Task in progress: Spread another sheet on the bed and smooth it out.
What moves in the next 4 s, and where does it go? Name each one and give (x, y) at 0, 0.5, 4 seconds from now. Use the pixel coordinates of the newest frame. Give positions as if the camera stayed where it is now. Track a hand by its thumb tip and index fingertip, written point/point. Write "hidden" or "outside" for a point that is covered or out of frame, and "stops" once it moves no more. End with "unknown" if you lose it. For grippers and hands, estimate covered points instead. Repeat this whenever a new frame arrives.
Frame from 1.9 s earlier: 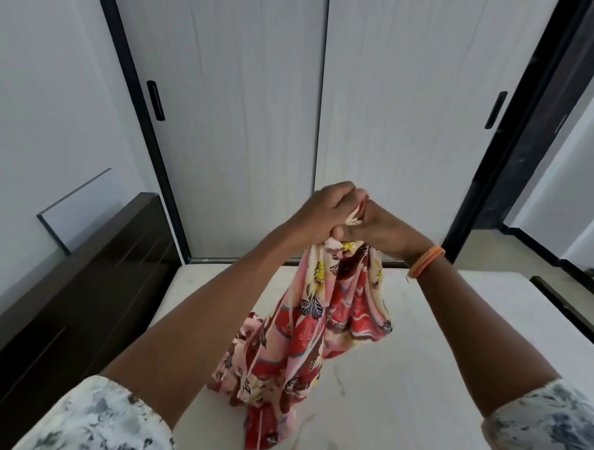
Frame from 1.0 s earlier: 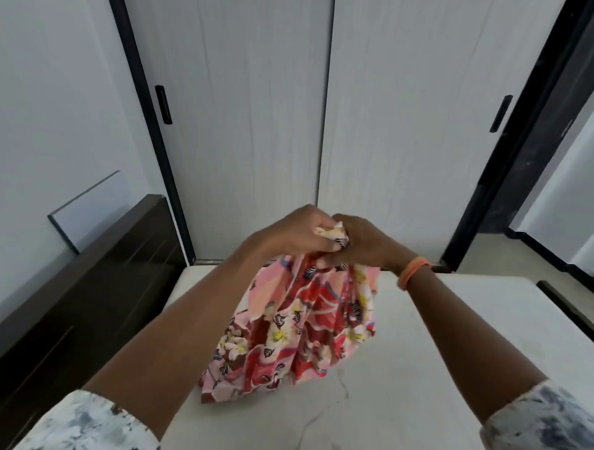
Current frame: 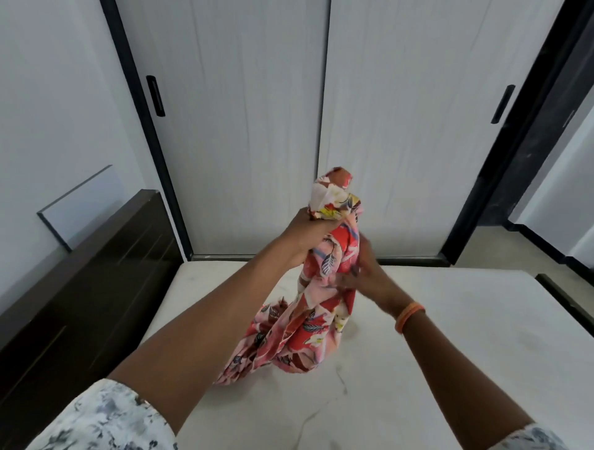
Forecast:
pink and red floral bedsheet: (311, 311) (295, 308) (207, 362)
left hand: (343, 221)/(343, 216) (225, 239)/(221, 240) outside
right hand: (325, 283)/(336, 241) (305, 267)/(302, 272) outside

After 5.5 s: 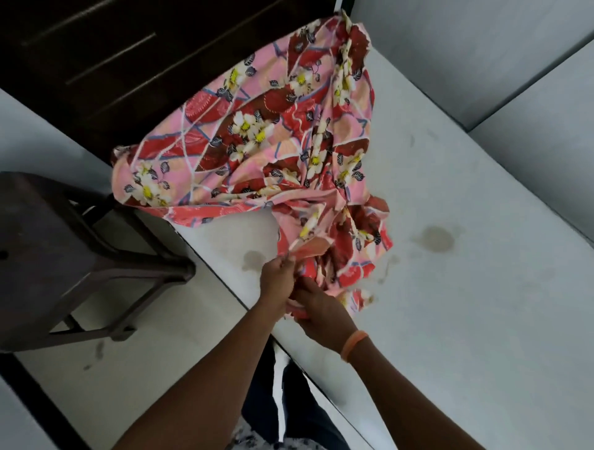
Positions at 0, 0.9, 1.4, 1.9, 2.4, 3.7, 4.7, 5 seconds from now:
pink and red floral bedsheet: (297, 176) (354, 297) outside outside outside outside outside hidden
left hand: (293, 252)/(300, 264) (333, 418)/(320, 427) outside outside outside outside outside outside
right hand: (299, 316)/(286, 296) (559, 349)/(561, 314) outside outside outside outside outside outside

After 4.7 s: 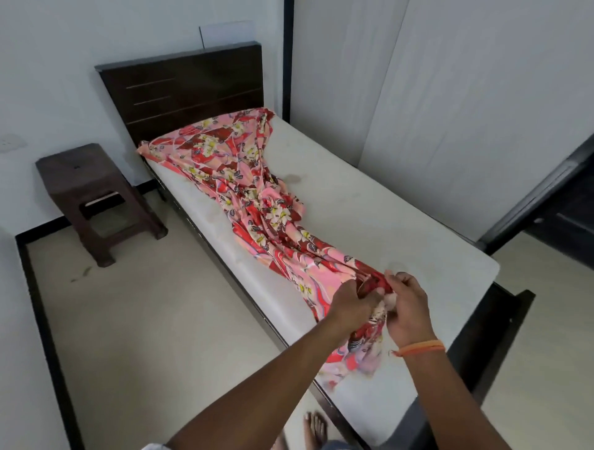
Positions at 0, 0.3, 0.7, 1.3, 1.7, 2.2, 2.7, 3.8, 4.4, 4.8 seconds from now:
pink and red floral bedsheet: (265, 213) (284, 230) (383, 278) (405, 272) (511, 274) (564, 281) outside (568, 200) (540, 189) (523, 179)
left hand: (383, 290)/(373, 300) (410, 311)/(371, 280) (498, 339)/(497, 344) (521, 321)/(523, 349) outside/(545, 298) outside outside outside outside (591, 224)/outside
right hand: (387, 273)/(397, 280) (421, 278)/(418, 264) (510, 334)/(498, 310) (496, 296)/(487, 290) outside (590, 295)/(589, 297) outside (585, 229)/(562, 252) (556, 191)/(553, 198) (576, 197)/(576, 198)

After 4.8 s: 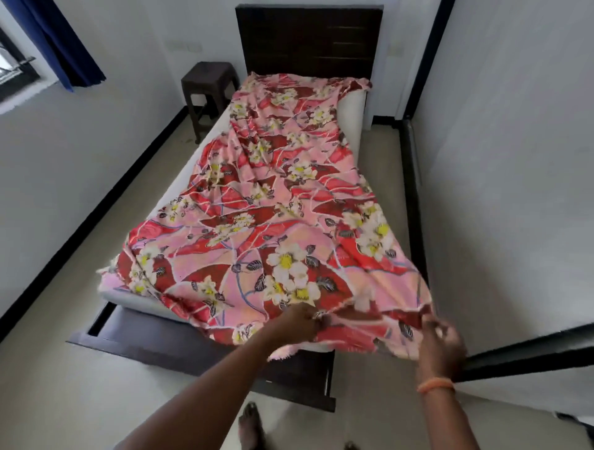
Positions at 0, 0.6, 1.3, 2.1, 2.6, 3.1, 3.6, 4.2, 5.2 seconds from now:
pink and red floral bedsheet: (278, 195) (273, 244) (254, 198) (254, 198) (254, 198) (232, 213) (193, 217) (174, 205) (88, 131)
left hand: (325, 327)/(321, 339) (311, 391)/(314, 387) (227, 351)/(231, 351) outside (82, 278)/(83, 285) (90, 273)/(91, 275) (56, 308)/(55, 309) (56, 309)/(62, 309) (11, 164)/(9, 160)
right hand: (424, 326)/(423, 327) (392, 378)/(394, 371) (272, 321)/(274, 315) (53, 294)/(43, 298) (86, 271)/(104, 256) (106, 270)/(113, 261) (62, 307)/(64, 308) (56, 308)/(55, 308) (49, 159)/(44, 158)

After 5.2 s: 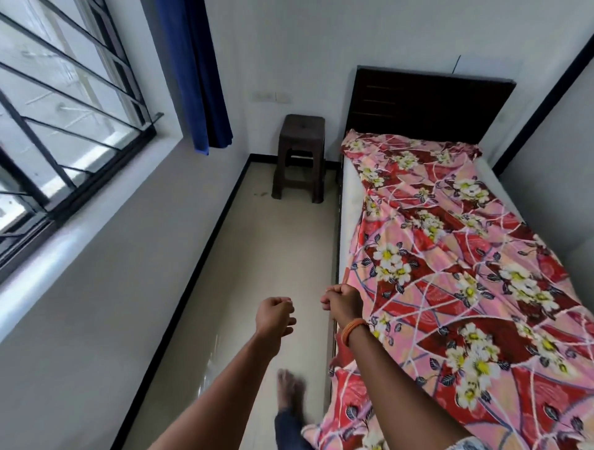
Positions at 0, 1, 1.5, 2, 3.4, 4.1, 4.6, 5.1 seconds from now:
pink and red floral bedsheet: (450, 269) (420, 238) (407, 229) (400, 195) (385, 153) (443, 301) stops
left hand: (289, 304)/(294, 301) (338, 225)/(339, 227) (357, 224)/(350, 227) unknown
right hand: (330, 291)/(325, 289) (345, 239)/(354, 244) (329, 240)/(329, 247) (333, 202)/(333, 207) (341, 168)/(341, 172) (354, 141)/(352, 142) (393, 136)/(388, 135) (357, 217)/(355, 213)

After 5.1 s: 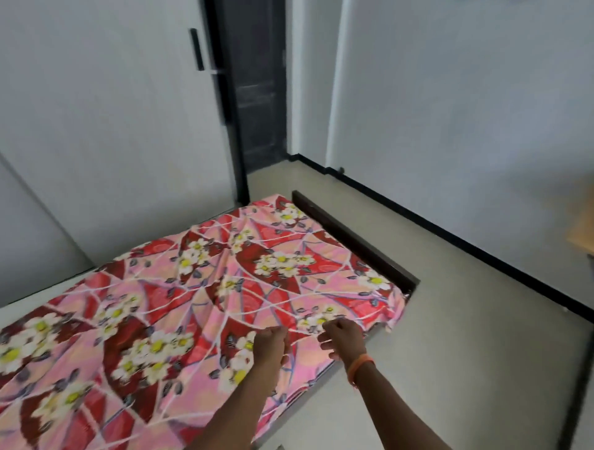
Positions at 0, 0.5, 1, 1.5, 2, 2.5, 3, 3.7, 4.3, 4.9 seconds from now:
left hand: (285, 333)/(288, 337) (392, 236)/(393, 238) (439, 175)/(440, 177) (420, 146)/(421, 146) (356, 119)/(357, 119) (287, 110)/(289, 114) (232, 119)/(238, 116) (165, 128)/(169, 125) (47, 187)/(49, 187) outside
right hand: (325, 329)/(322, 336) (432, 232)/(429, 235) (482, 175)/(478, 177) (453, 136)/(450, 138) (368, 112)/(368, 114) (295, 104)/(296, 105) (234, 109)/(235, 112) (147, 125)/(149, 125) (19, 168)/(24, 167) outside

